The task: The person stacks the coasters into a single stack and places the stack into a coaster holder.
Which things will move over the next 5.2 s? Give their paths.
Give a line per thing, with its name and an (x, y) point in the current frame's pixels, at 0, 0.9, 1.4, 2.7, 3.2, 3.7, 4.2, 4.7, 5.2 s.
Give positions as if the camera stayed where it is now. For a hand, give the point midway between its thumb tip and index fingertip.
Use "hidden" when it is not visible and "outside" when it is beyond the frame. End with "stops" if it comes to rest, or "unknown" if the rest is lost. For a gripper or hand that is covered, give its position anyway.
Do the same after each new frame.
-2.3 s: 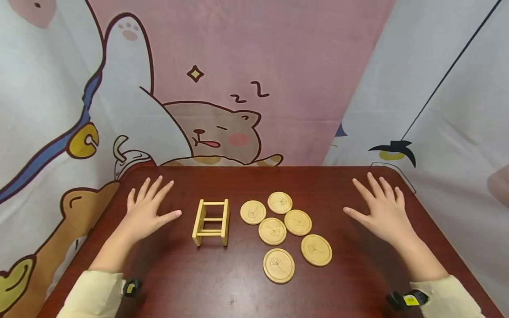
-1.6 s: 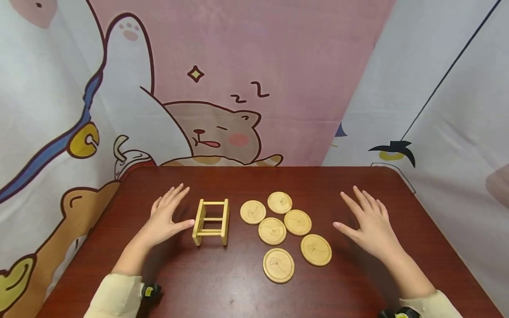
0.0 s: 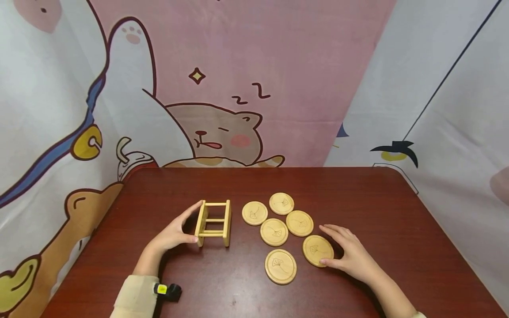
round bamboo coaster: (318, 251) (318, 250) (318, 251) (296, 257) (284, 261) (282, 265) stops
right hand: (326, 245) (322, 254) (323, 254) (301, 261) (290, 266) (287, 269) (286, 271) (287, 271) (295, 254)

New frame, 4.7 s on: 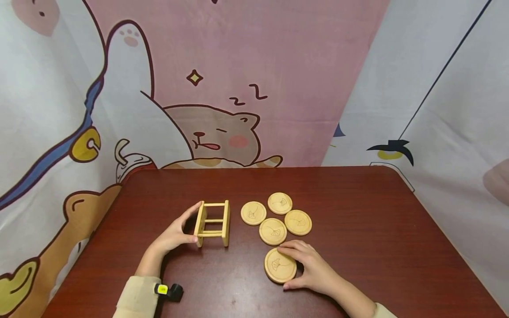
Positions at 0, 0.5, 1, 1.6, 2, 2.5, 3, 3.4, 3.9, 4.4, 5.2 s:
round bamboo coaster: (298, 223) (298, 223) (298, 223) (298, 223) (298, 223) (298, 223) (300, 223) (301, 223) (300, 231) (297, 241) (288, 257)
right hand: (286, 269) (294, 253) (304, 234) (305, 225) (304, 225) (304, 225) (305, 226) (307, 226) (307, 234) (304, 245) (295, 260)

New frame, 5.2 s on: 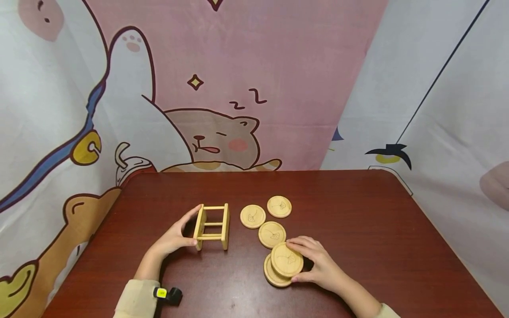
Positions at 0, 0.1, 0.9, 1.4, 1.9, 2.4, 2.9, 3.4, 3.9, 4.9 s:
round bamboo coaster: (287, 260) (286, 260) (281, 268) stops
right hand: (294, 263) (294, 265) (288, 272) (288, 272) (289, 267) (297, 241) (297, 223) (292, 212) (288, 207) (286, 208)

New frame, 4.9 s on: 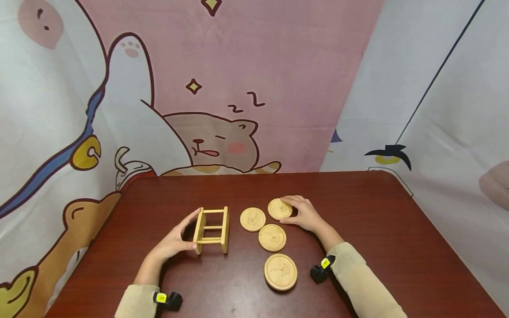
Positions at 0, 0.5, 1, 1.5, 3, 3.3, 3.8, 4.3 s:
round bamboo coaster: (280, 209) (282, 207) (286, 211) (288, 214) (283, 250) (282, 257) (282, 265) (281, 268)
right hand: (286, 210) (288, 209) (292, 212) (295, 217) (290, 253) (290, 260) (289, 268) (289, 273)

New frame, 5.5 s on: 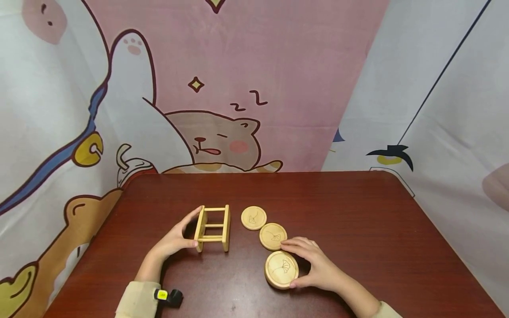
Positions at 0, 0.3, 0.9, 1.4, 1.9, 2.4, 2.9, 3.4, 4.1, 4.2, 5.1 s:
right hand: (291, 267) (294, 255) (295, 237) (290, 233) (285, 234) (283, 237) (282, 238) (283, 237) (287, 233) (288, 233) (292, 242)

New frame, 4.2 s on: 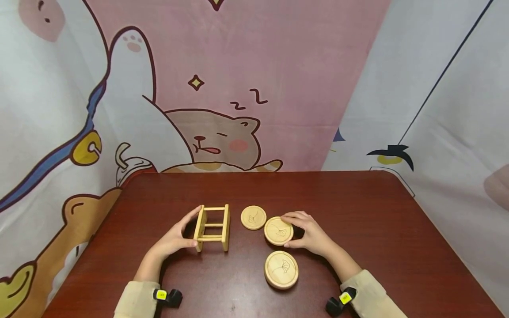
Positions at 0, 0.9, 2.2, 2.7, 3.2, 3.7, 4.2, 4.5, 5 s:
round bamboo coaster: (278, 231) (282, 239) (282, 264) (282, 268) stops
right hand: (288, 233) (292, 242) (293, 267) (293, 271) (292, 272) (293, 269) (294, 243) (288, 233) (277, 225)

